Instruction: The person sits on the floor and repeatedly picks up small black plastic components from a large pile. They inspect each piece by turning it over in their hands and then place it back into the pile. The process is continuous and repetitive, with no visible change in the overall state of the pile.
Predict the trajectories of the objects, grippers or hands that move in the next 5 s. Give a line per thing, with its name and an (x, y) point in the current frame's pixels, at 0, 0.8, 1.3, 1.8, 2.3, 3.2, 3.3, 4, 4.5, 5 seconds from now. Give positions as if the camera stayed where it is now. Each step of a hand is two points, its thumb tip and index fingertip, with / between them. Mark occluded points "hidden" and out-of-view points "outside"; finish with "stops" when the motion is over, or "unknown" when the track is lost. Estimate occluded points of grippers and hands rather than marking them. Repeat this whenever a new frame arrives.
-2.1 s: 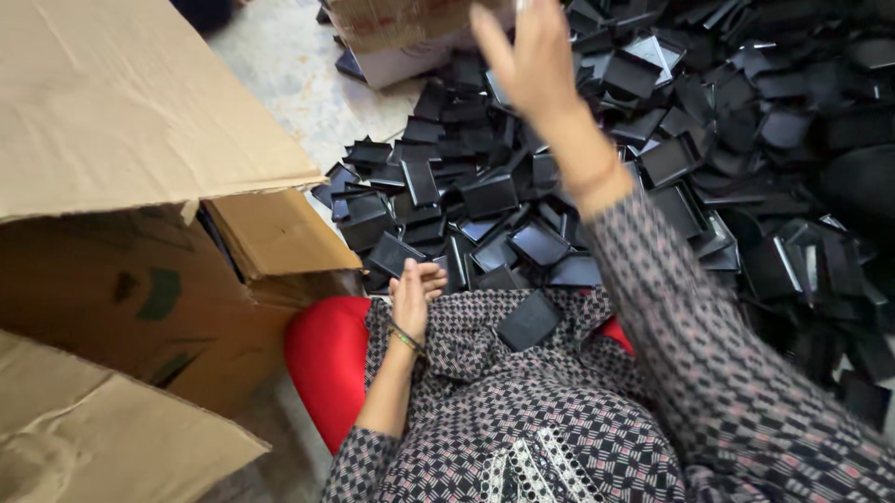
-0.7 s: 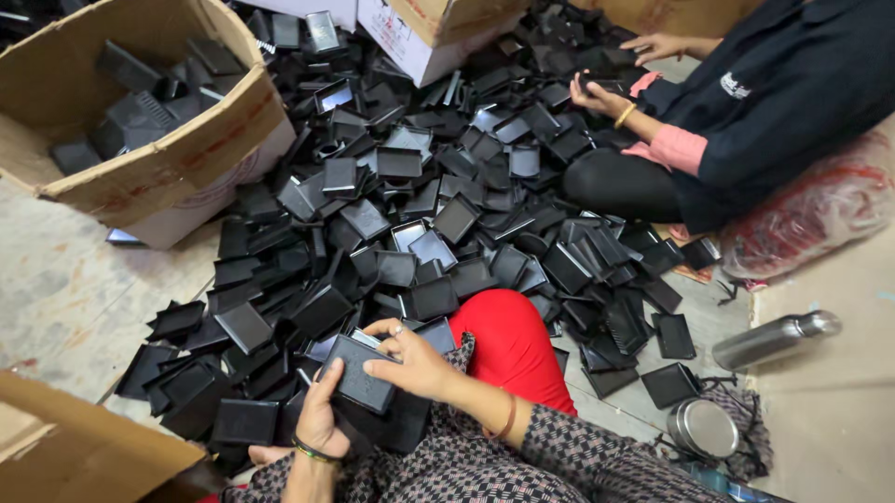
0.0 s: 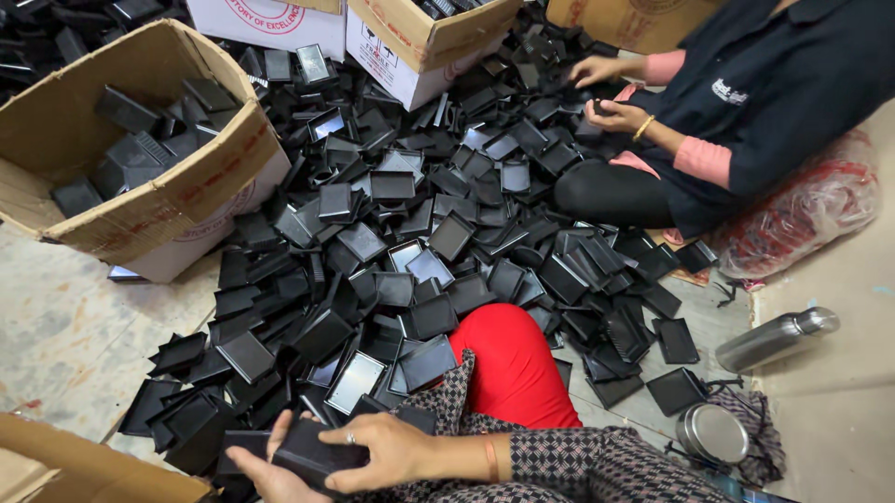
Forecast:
black plastic case: (316, 453) (286, 327) hidden hidden hidden hidden hidden hidden hidden hidden
black plastic case: hidden hidden hidden (355, 373) (292, 496) (330, 425) (335, 410) (135, 151) stops
black plastic case: hidden hidden hidden hidden hidden hidden hidden (315, 420) (339, 368) (324, 393)
left hand: (230, 453)/(289, 416) (279, 436)/(285, 425) (307, 452)/(308, 456) (361, 384)/(345, 372) (254, 466)/(258, 455) (304, 396)/(330, 385) (304, 386)/(315, 374) (284, 390)/(288, 380) (322, 375)/(344, 366) (307, 393)/(317, 381)
right hand: (339, 488)/(328, 437) (316, 340)/(327, 301) (382, 361)/(370, 314) (401, 315)/(404, 308) (382, 297)/(379, 283) (365, 417)/(348, 401) (360, 431)/(341, 395) (328, 293)/(312, 280) (358, 359)/(364, 365) (341, 424)/(315, 371)

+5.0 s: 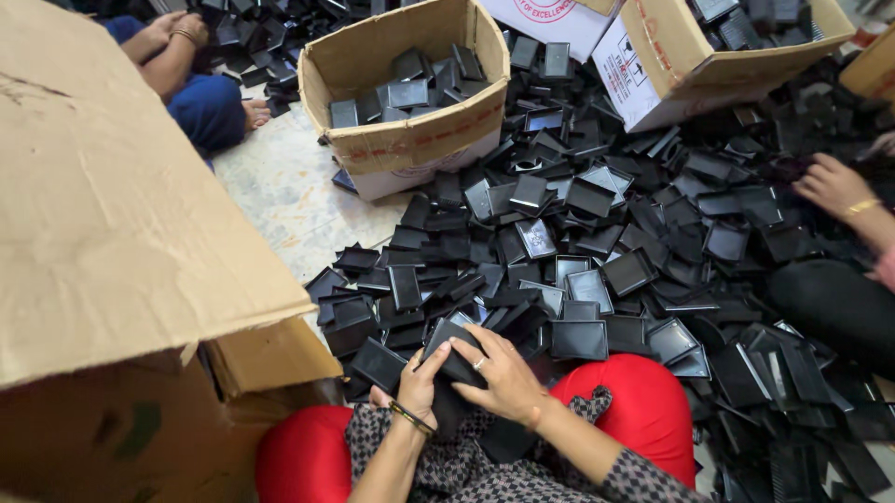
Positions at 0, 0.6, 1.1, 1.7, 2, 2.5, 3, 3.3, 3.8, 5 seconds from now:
black plastic case: (454, 352) (450, 372) (443, 370) (426, 384) (446, 378) (467, 171) hidden hidden hidden hidden
flat black plastic lid: (506, 440) (506, 440) (506, 440) (506, 440) (506, 440) (506, 440) (502, 432) (531, 409) (493, 394) hidden
black ribbed plastic case: hidden hidden hidden hidden hidden hidden hidden hidden (579, 307) (463, 351)
left hand: (440, 345)/(449, 339) (394, 340)/(435, 335) (391, 348)/(426, 341) (381, 353)/(401, 362) (423, 340)/(421, 361) (395, 339)/(412, 340) (500, 449)/(478, 379) (512, 400)/(487, 348) (472, 464)/(476, 437) (446, 334)/(461, 335)
right hand: (459, 386)/(461, 331) (452, 394)/(449, 356) (445, 392)/(447, 354) (445, 423)/(441, 372) (453, 393)/(454, 377) (470, 183)/(488, 156) (499, 424)/(492, 372) (513, 381)/(512, 341) (564, 307)/(567, 299) (470, 362)/(475, 326)

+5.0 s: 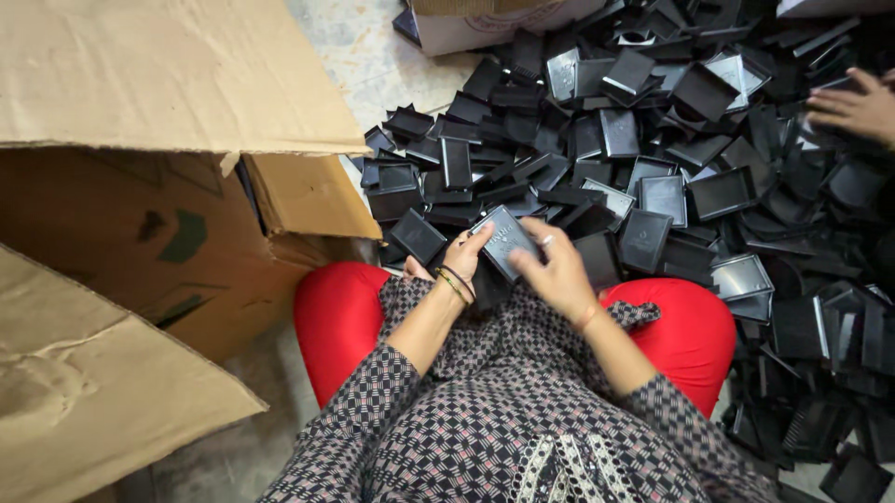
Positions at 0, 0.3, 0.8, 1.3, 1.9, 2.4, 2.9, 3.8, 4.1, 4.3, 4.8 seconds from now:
black ribbed plastic case: (506, 242) (491, 241) (485, 248) (483, 281) (533, 191) outside hidden hidden hidden hidden hidden
small black plastic piece: hidden hidden hidden hidden hidden (429, 159) (418, 190) (448, 178) (447, 177) (448, 180) (446, 185)
handful of black plastic parts: hidden hidden hidden hidden hidden hidden (536, 79) (573, 196) (581, 217) (554, 100) (568, 107)
left hand: (492, 221)/(507, 225) (441, 209)/(488, 221) (443, 206)/(488, 221) (446, 222)/(480, 242) (480, 180)/(486, 190) (411, 166)/(437, 177) (409, 196)/(429, 206) (440, 185)/(452, 198) (450, 187)/(462, 200) (445, 190)/(455, 202) (444, 196)/(453, 209)
right hand: (513, 254)/(526, 218) (495, 263)/(498, 232) (493, 277)/(496, 245) (487, 307)/(488, 260) (552, 222)/(575, 192) outside (505, 109)/(497, 73) (589, 231)/(561, 207) (590, 243)/(581, 216) (543, 122)/(548, 93) (551, 133)/(562, 88)

